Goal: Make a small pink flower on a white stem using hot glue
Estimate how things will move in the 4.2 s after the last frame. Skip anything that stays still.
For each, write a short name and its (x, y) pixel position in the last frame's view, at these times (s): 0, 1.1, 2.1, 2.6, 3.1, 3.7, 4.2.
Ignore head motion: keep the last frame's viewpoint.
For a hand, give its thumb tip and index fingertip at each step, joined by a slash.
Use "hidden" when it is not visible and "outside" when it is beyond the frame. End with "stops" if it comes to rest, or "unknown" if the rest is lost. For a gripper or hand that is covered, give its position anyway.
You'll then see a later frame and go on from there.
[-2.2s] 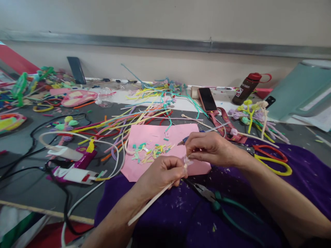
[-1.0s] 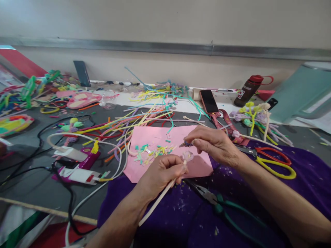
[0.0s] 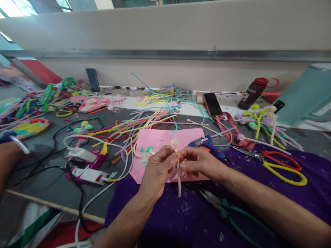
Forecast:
white pipe-cleaner stem with pink flower: (178, 167) (179, 177) (176, 188) (173, 187) (182, 169) (175, 174) (178, 176)
left hand: (180, 155)/(181, 158) (187, 163)/(181, 171) (189, 164)/(183, 171) (183, 158)/(185, 165) (180, 153)/(182, 154) (178, 151)/(181, 154) (180, 153)/(184, 153)
right hand: (179, 167)/(180, 163) (194, 152)/(194, 157) (189, 157)/(186, 155) (195, 146)/(189, 151) (185, 155)/(186, 164) (189, 165)/(188, 168) (179, 166)/(179, 176)

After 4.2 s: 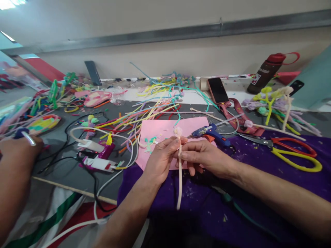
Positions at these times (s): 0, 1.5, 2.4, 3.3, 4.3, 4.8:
white pipe-cleaner stem with pink flower: (180, 164) (182, 157) (178, 158) (175, 162) stops
blue hot glue gun: (209, 132) (209, 132) (210, 126) (212, 114) (205, 125) (205, 126)
left hand: (181, 141)/(186, 141) (180, 139)/(182, 141) (175, 139)/(180, 142) (171, 136)/(171, 140) stops
right hand: (180, 154)/(181, 164) (219, 120)/(222, 129) (218, 133)/(221, 133) (209, 136)/(203, 129) (203, 144)/(212, 151) (202, 144)/(210, 149)

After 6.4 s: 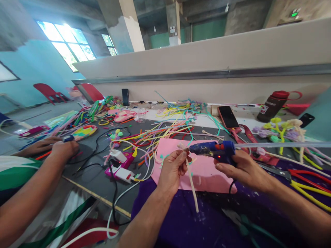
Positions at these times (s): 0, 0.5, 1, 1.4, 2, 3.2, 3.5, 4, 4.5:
white pipe-cleaner stem with pink flower: (190, 176) (191, 171) (193, 174) (195, 174) (200, 179) (197, 192) (195, 193) (191, 191) (192, 191)
blue hot glue gun: (218, 150) (211, 150) stops
small pink pipe-cleaner petal: hidden hidden hidden hidden (207, 163) (206, 170) (206, 170) (211, 170) (211, 171)
left hand: (187, 152)/(188, 155) (189, 153)/(191, 154) (193, 156)/(195, 158) (195, 157)/(196, 159) (202, 162)/(204, 165) (207, 171)/(204, 179) (207, 172)/(204, 180) (207, 175)/(209, 184) (208, 176)/(208, 184)
right hand: (217, 166)/(221, 169) (214, 151)/(216, 156) (204, 182)/(200, 179) (201, 183)/(203, 184) (210, 159)/(211, 164) (212, 174)/(206, 169) (215, 175)/(208, 174) (222, 160)/(222, 161) (221, 163)/(220, 164)

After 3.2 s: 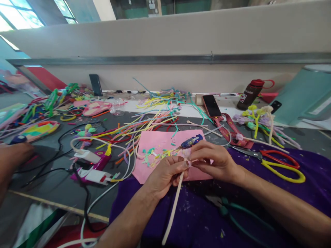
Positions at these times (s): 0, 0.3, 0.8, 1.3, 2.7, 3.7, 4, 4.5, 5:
left hand: (190, 164)/(187, 172) (190, 165)/(187, 173) (189, 168)/(192, 176) (191, 169)/(191, 176) (193, 171)/(186, 173) (192, 170)/(186, 173) (193, 170)/(188, 173) (192, 170)/(188, 173) (191, 167)/(187, 172)
right hand: (195, 166)/(189, 162) (198, 167)/(191, 167) (205, 151)/(204, 152) (203, 154)/(202, 155) (199, 159)/(199, 159) (200, 157)/(198, 158) (197, 160)/(196, 161) stops

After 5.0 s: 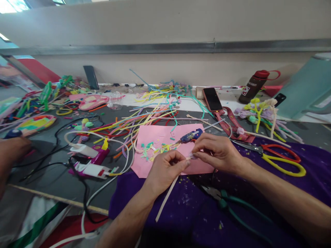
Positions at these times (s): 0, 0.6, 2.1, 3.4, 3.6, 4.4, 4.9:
white pipe-cleaner stem with pink flower: (174, 183) (173, 184) (176, 183) (178, 169) (189, 180) (193, 182) (191, 181)
small pink pipe-cleaner petal: (190, 157) (191, 156) (192, 157) (177, 146) (183, 149) (182, 149) (180, 150)
left hand: (190, 162)/(186, 166) (189, 161)/(185, 166) (191, 165)/(185, 172) (181, 154)/(181, 152) (187, 159)/(186, 156) (183, 154)/(189, 154) (185, 155)/(187, 159)
right hand: (197, 154)/(194, 156) (197, 153)/(195, 155) (194, 165)/(186, 152) (185, 167)/(179, 160) (182, 170)/(182, 175) stops

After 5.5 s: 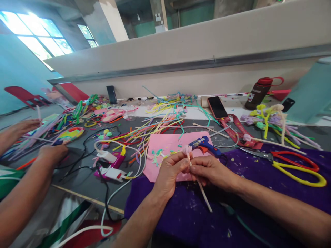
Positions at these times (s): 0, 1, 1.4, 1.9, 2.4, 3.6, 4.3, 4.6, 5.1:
white pipe-cleaner stem with pink flower: (197, 177) (196, 181) (194, 180) (196, 176) (200, 179) (212, 163) (211, 165) (210, 165) (209, 169)
small pink pipe-cleaner petal: (188, 152) (186, 158) (185, 157) (188, 153) (189, 164) (187, 157) (196, 164) stops
left hand: (189, 161)/(192, 158) (191, 165)/(191, 165) (190, 164)/(191, 162) (192, 162)/(196, 170) (187, 160)/(187, 168) (187, 158)/(191, 161) (195, 167)/(191, 166) stops
right hand: (188, 168)/(192, 179) (187, 174)/(191, 185) (188, 171)/(191, 181) (191, 166)/(194, 178) (195, 165)/(191, 173) (203, 156)/(206, 167) (202, 160)/(201, 163) (200, 162)/(201, 165) (198, 164)/(200, 167)

